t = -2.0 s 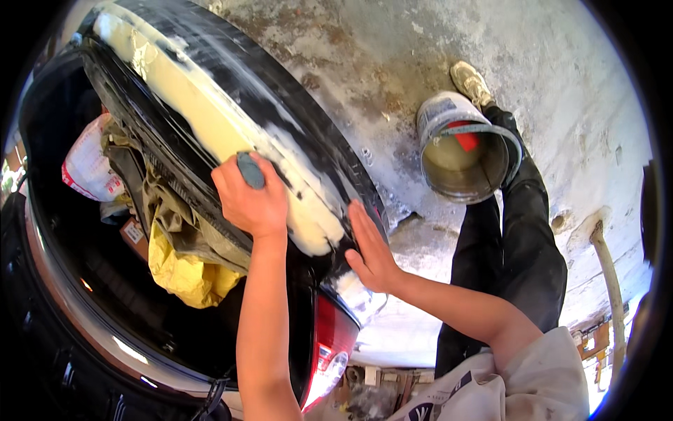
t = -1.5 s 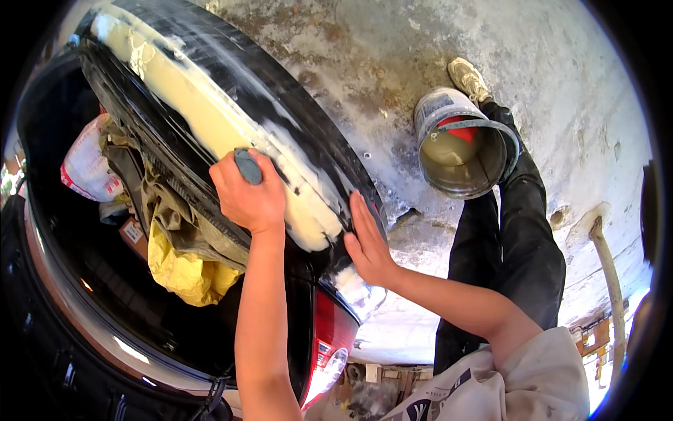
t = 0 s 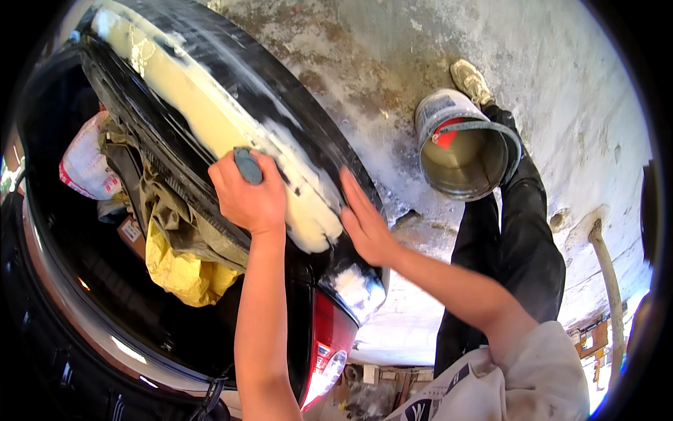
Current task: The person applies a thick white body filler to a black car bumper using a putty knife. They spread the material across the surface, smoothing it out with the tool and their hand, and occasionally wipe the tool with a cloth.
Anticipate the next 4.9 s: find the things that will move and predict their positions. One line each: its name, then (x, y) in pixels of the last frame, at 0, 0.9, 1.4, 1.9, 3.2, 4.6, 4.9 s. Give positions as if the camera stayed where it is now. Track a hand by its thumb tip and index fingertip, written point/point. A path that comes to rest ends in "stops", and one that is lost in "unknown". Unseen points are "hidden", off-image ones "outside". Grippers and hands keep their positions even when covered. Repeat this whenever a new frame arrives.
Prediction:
right hand: (339, 212)/(344, 173) (349, 215)/(355, 181) (342, 215)/(348, 175) (344, 230)/(346, 185) (347, 256)/(355, 208) (328, 230)/(338, 179) (349, 249)/(362, 205)

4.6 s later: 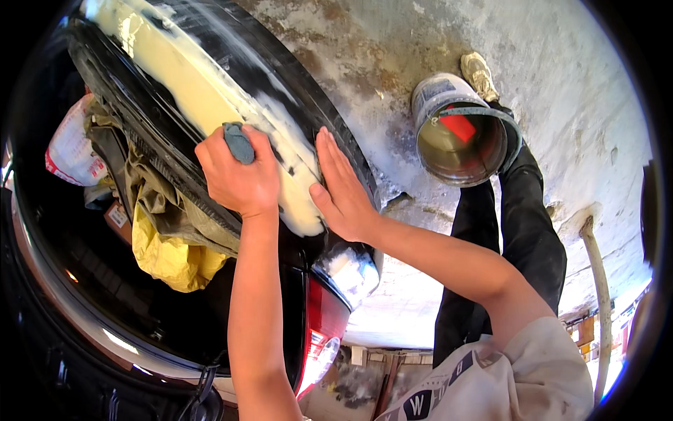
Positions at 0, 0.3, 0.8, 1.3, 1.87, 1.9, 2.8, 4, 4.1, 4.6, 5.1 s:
blue-grey cloth: (239, 143) (242, 144) (243, 145) (241, 145) (243, 149) (243, 148) (249, 159) (229, 142) (227, 142) (226, 149) (225, 152)
left hand: (247, 127)/(226, 129) (247, 124)/(229, 129) (247, 126)/(233, 128) (247, 129)/(232, 128) (244, 129)/(232, 134) (244, 129)/(232, 134) (245, 139)/(240, 141) (238, 122)/(222, 128) (237, 124)/(222, 129) (233, 127)/(219, 133) (234, 128)/(218, 134)
right hand: (322, 214)/(334, 159) (344, 233)/(357, 188) (328, 196)/(338, 151) (312, 176)/(321, 127) (289, 146)/(296, 97) (298, 157)/(304, 108) (263, 116)/(267, 76) (344, 227)/(358, 183) (326, 198)/(334, 151) (317, 183)/(325, 133) (299, 162)/(306, 114)

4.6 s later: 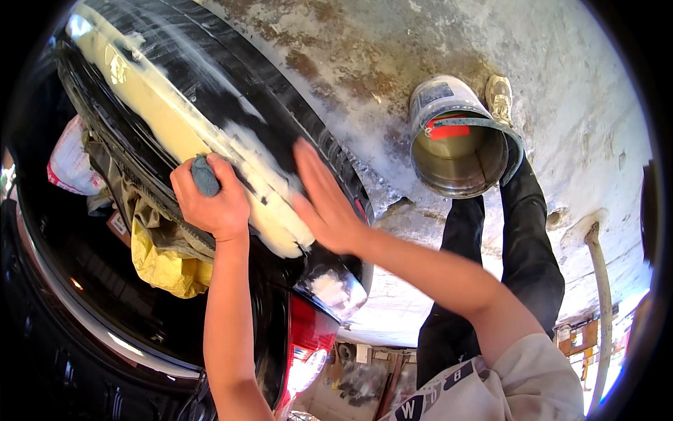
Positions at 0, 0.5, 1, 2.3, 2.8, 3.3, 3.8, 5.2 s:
blue-grey cloth: (205, 176) (204, 178) (203, 179) (203, 169) (202, 167) (211, 172) (157, 114) (132, 103)
left hand: (210, 153)/(198, 159) (211, 155)/(197, 160) (210, 156)/(197, 162) (210, 148)/(193, 154) (210, 146)/(193, 154) (217, 150)/(204, 159) (160, 94)/(156, 106) (139, 83)/(136, 93)
right hand: (298, 204)/(306, 152) (279, 184)/(287, 132) (294, 203)/(299, 154) (288, 219)/(293, 159) (289, 220)/(296, 162) (233, 161)/(242, 99) (199, 105)/(209, 57) (178, 104)/(186, 54)

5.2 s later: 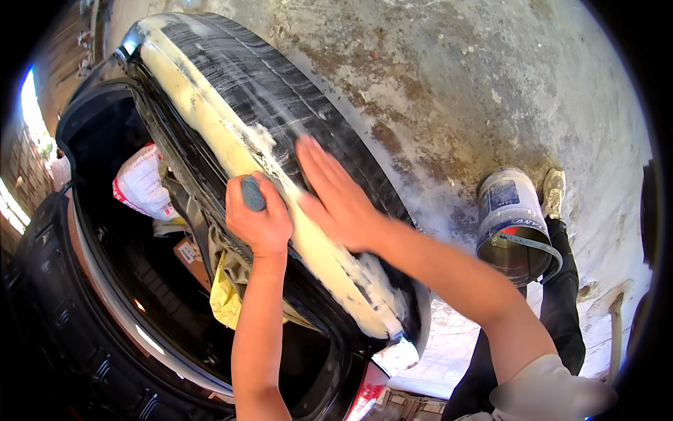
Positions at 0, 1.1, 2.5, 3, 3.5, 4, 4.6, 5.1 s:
right hand: (307, 213)/(312, 157) (346, 250)/(353, 202) (342, 247)/(350, 194) (328, 230)/(335, 179) (326, 221)/(331, 172) (316, 211)/(321, 159) (372, 277)/(371, 230) (382, 278)/(377, 237)

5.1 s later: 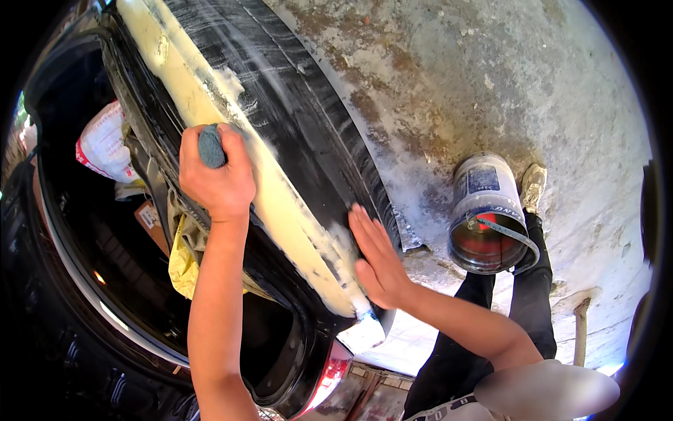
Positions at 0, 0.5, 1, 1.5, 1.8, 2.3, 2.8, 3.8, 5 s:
blue-grey cloth: (211, 146) (210, 146) (216, 154) (220, 160) (223, 162) (229, 160) (240, 159) (245, 160) (249, 161)
grey bucket with blue handle: (487, 216) (487, 216) (487, 216) (487, 216) (487, 216) (487, 216) (487, 216) (487, 216) (492, 156)
left hand: (224, 126)/(215, 134) (216, 123)/(210, 133) (223, 128)/(218, 138) (226, 136)/(221, 143) (229, 135)/(222, 142) (235, 134)/(228, 139) (241, 135)/(235, 139) (249, 138)/(240, 140) (250, 142)/(241, 150)
right hand: (353, 252)/(350, 207) (332, 229)/(332, 175) (266, 180)/(273, 110) (241, 147)/(251, 79) (309, 247)/(320, 182) (311, 239)/(323, 176) (335, 240)/(345, 192) (275, 177)/(293, 113) (529, 154)/(527, 165)

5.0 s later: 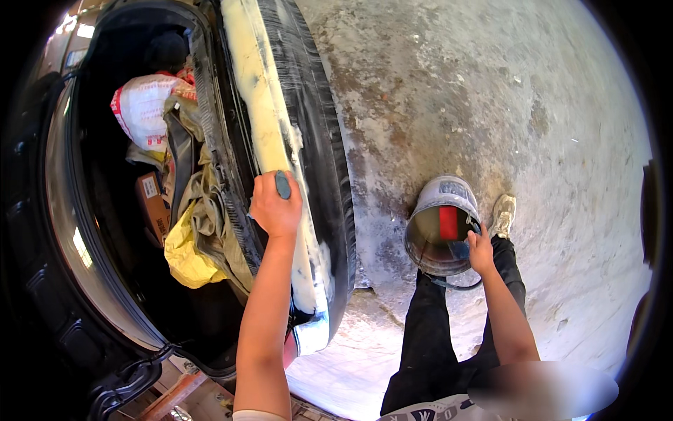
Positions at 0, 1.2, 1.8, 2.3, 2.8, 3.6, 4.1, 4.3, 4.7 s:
blue-grey cloth: (282, 185) (302, 195) (283, 205) (417, 94) (437, 102) (460, 114) (253, 161) (265, 148) (271, 153)
grey bucket with blue handle: (444, 227) (432, 149) (428, 79) stops
dark sandpaper sheet: hidden hidden (441, 77) (533, 109) (546, 143) (533, 138) hidden hidden hidden
left hand: (288, 173)/(278, 176) (302, 183)/(293, 183) (288, 193)/(280, 192) (426, 90)/(415, 88) (454, 120)/(446, 111) (454, 112)/(452, 108) (224, 155)/(229, 152) (268, 149)/(245, 137) (284, 178)/(272, 128)
right hand: (470, 231)/(468, 239) (436, 145)/(435, 173) (445, 43)/(446, 70) (544, 90)/(535, 98) (557, 129)/(548, 133) (544, 140)/(529, 128) (313, 126)/(324, 103) (298, 178)/(313, 145) (291, 152)/(307, 120)

